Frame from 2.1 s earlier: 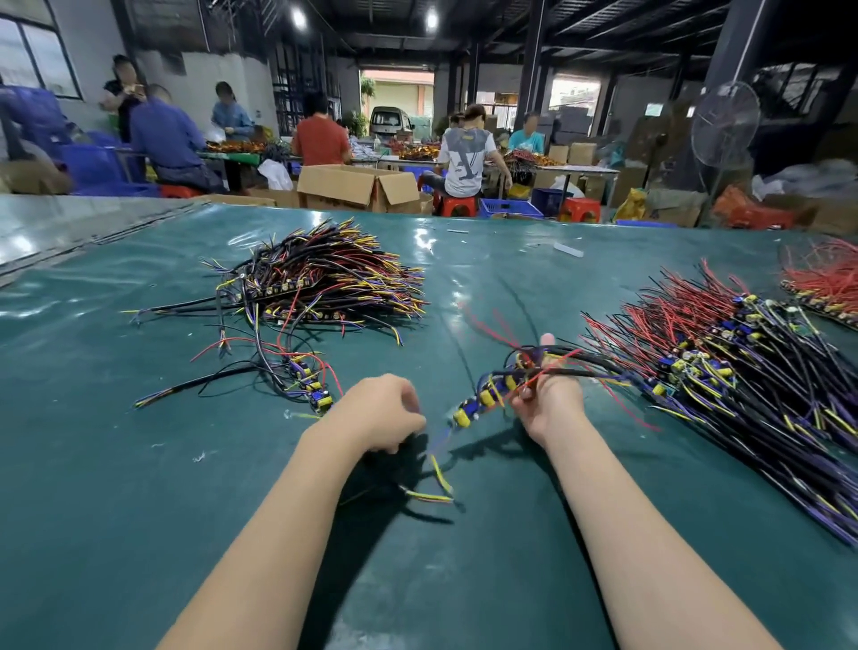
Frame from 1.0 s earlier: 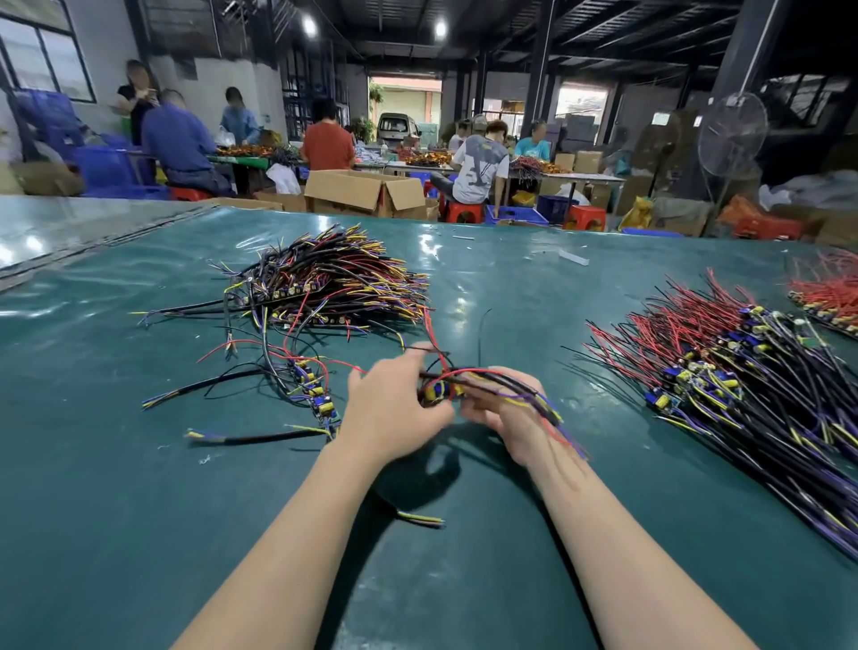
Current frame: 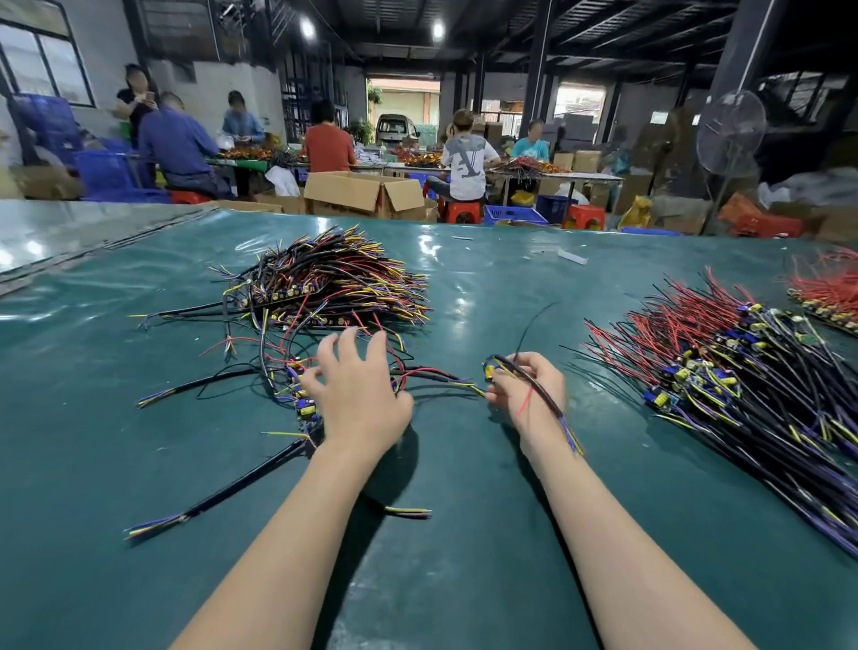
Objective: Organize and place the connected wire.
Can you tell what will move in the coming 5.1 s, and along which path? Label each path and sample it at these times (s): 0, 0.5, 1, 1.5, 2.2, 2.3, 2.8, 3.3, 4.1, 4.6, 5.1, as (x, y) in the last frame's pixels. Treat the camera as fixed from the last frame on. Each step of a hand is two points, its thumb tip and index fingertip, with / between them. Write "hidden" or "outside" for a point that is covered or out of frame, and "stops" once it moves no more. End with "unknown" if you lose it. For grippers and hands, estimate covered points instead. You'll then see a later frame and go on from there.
blue-yellow circuit module with black cable and red/black leads: (493, 374) (462, 385) (459, 395) (440, 403) (430, 412) (431, 411) (432, 413) (434, 421) (434, 421) (428, 422) (423, 422)
left hand: (399, 384)/(379, 329) (457, 400)/(460, 395) (421, 415)/(454, 405) (454, 400)/(445, 399) (443, 391)/(430, 398) (442, 392)/(429, 399) (447, 394)/(452, 401) (449, 399)/(452, 419) (456, 397)/(450, 420) (449, 400)/(441, 422) (444, 404)/(449, 416)
right hand: (494, 372)/(501, 364) (460, 367)/(459, 369) (463, 382)/(475, 376) (472, 365)/(480, 359) (448, 407)/(437, 383) (443, 397)/(439, 388) (449, 392)/(453, 395) (450, 391)/(445, 385) (458, 381)/(461, 378) (467, 377)/(468, 371) (476, 377)/(475, 383)

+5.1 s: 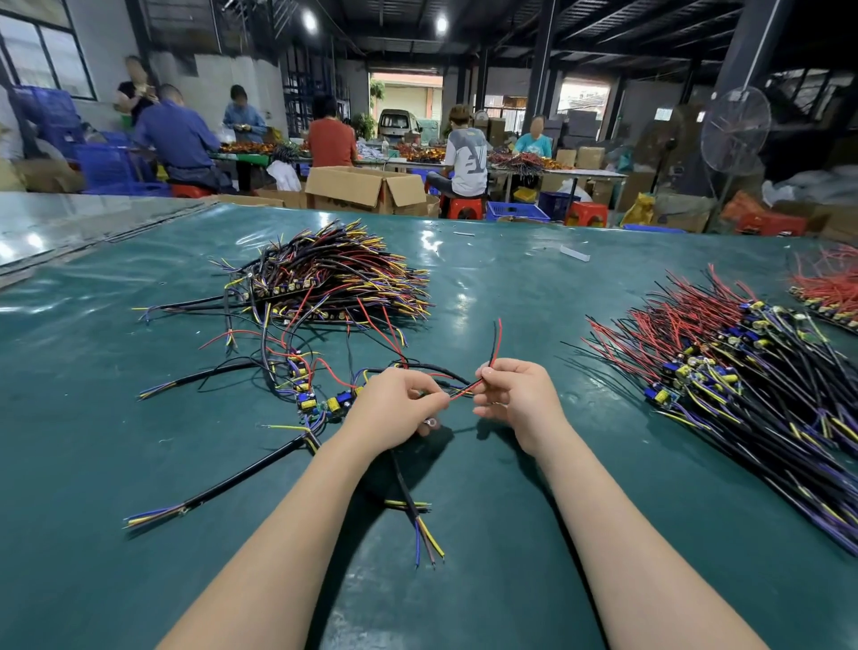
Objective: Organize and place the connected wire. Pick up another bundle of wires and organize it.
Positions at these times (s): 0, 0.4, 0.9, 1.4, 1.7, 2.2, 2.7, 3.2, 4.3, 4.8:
blue-yellow circuit module with black cable and red/black leads: (424, 415) (432, 421) (424, 419) (428, 423) (426, 425) (427, 429) (432, 422) (429, 420) (429, 430) (431, 434)
left hand: (445, 398)/(449, 410) (452, 401)/(450, 422) (437, 404)/(450, 416) (455, 407)/(460, 420) (455, 406)/(460, 419) (436, 419)/(453, 420) (444, 406)/(445, 391) (437, 411)/(447, 408) (451, 403)/(454, 412) (454, 415)/(458, 421)
right hand: (477, 372)/(476, 377) (483, 367)/(489, 363) (488, 365)/(494, 358) (511, 357)/(517, 349) (510, 358)/(521, 350) (521, 353)/(528, 347) (449, 399)/(440, 385) (452, 387)/(448, 387) (456, 374)/(453, 369) (477, 368)/(474, 362)

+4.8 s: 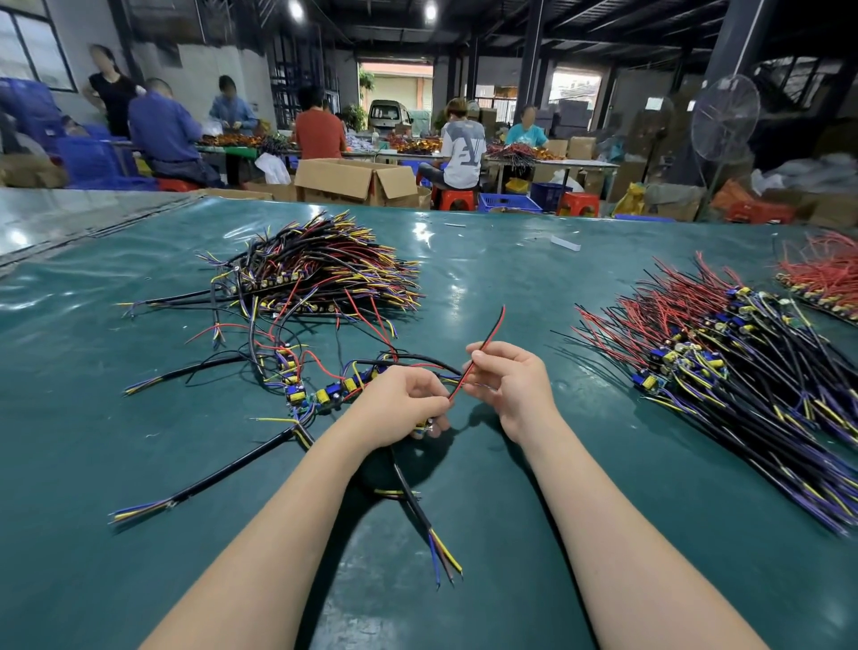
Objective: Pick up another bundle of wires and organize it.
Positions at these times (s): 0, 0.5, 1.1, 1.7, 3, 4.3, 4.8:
left hand: (444, 405)/(448, 410) (446, 416)/(448, 420) (448, 414)/(450, 421) (445, 411)/(447, 418) (444, 395)/(450, 396) (443, 421)/(448, 424) (446, 430)/(451, 434)
right hand: (466, 357)/(464, 351) (495, 343)/(498, 338) (514, 348)/(519, 342) (518, 341)/(524, 335) (450, 363)/(448, 361) (478, 347)/(486, 337) (504, 333)/(508, 334)

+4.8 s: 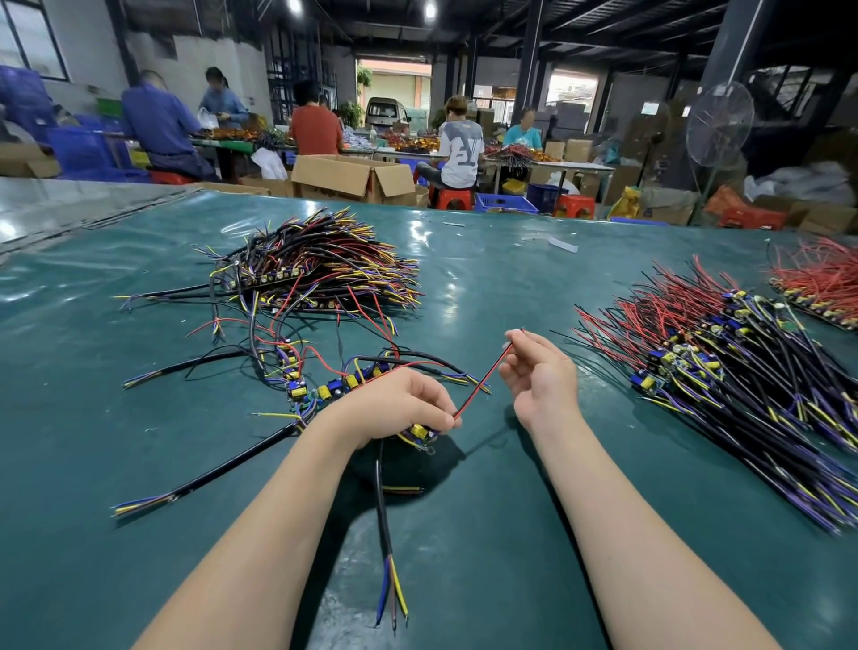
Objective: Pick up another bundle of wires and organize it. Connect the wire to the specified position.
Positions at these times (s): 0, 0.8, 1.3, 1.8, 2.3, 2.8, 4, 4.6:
blue-yellow circuit module with black cable and red/black leads: (421, 430) (418, 408) (433, 404) (445, 432) (442, 437) (435, 419) (442, 449) (411, 359)
left hand: (448, 428)/(455, 432) (443, 391)/(432, 365) (452, 411)/(450, 377) (461, 447)/(487, 432) (457, 452)/(486, 441) (459, 411)/(472, 392) (472, 442)/(473, 432) (406, 328)/(399, 339)
right hand: (506, 333)/(510, 333) (434, 378)/(435, 380) (456, 364)/(462, 360) (494, 346)/(504, 346) (516, 338)/(518, 350) (518, 325)/(488, 346) (543, 339)/(551, 345) (416, 381)/(420, 398)

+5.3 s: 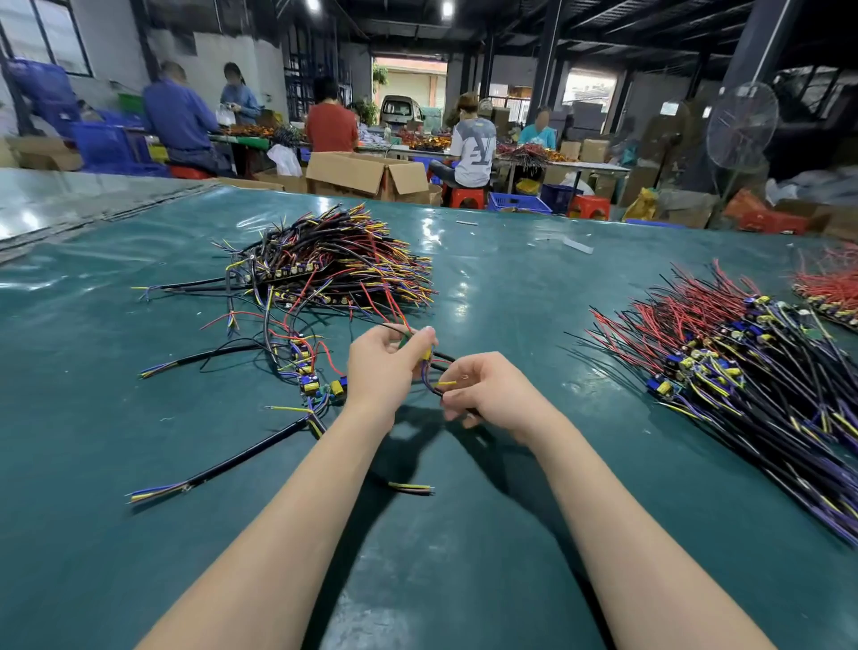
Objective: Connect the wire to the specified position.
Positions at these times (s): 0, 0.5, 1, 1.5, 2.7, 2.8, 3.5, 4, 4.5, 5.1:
blue-yellow circuit module with black cable and red/black leads: (424, 357) (425, 359) (433, 359) (432, 353) (405, 341) (407, 340) (453, 318) (457, 325) (469, 325) (493, 333)
left hand: (428, 327)/(425, 338) (432, 336)/(420, 336) (434, 347)/(430, 343) (442, 354)/(445, 348) (426, 353)/(396, 320) (430, 350)/(401, 319) (422, 363)/(437, 330) (442, 340)/(441, 327) (458, 350)/(465, 346) (459, 360)/(473, 356)
right hand: (444, 401)/(441, 390) (429, 373)/(439, 371) (447, 361)/(460, 365) (452, 362)/(466, 366) (441, 370)/(447, 390) (441, 371)/(440, 386) (460, 356)/(449, 363) (436, 367)/(430, 385) (459, 332)/(467, 336) (482, 326)/(492, 337)

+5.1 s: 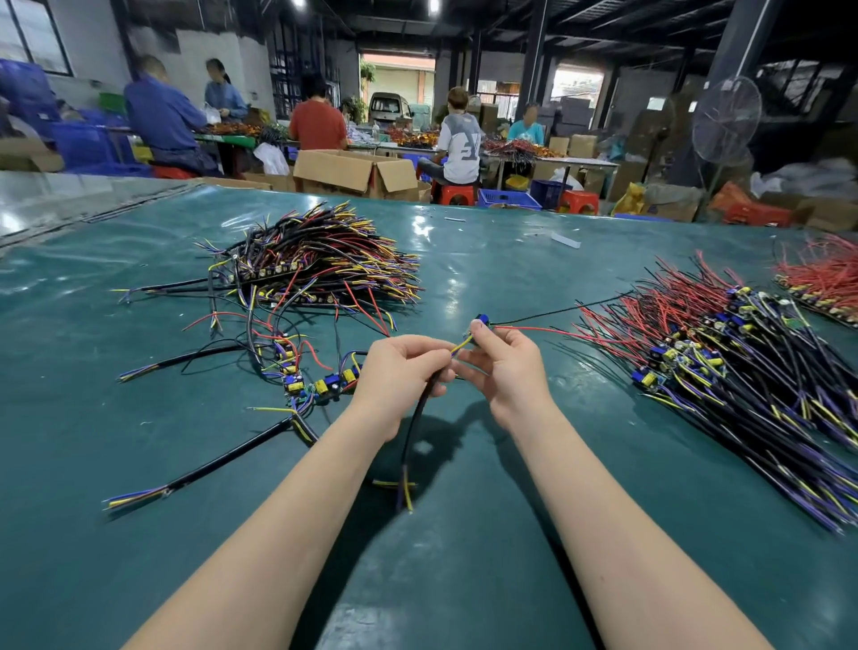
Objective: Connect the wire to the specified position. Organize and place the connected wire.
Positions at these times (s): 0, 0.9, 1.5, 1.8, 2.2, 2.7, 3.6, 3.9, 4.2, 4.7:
blue-yellow circuit module with black cable and red/black leads: (477, 327) (462, 329) (464, 313) (467, 321) (465, 313) (467, 332) (457, 333) (457, 343) (454, 337) (467, 336)
left hand: (444, 355)/(457, 351) (441, 350)/(447, 355) (443, 334)/(456, 345) (440, 333)/(451, 350) (438, 330)/(443, 342) (431, 338)/(427, 349) (438, 346)/(436, 351) (430, 367)/(440, 373) (439, 347)/(435, 356) (442, 354)/(445, 362)
right hand: (467, 321)/(477, 332) (454, 321)/(466, 332) (454, 305)/(466, 319) (460, 311)/(474, 324) (451, 320)/(467, 320) (456, 327)/(468, 331) (450, 326)/(452, 316) (453, 335)/(454, 328) (451, 328)/(456, 322) (437, 337)/(444, 346)

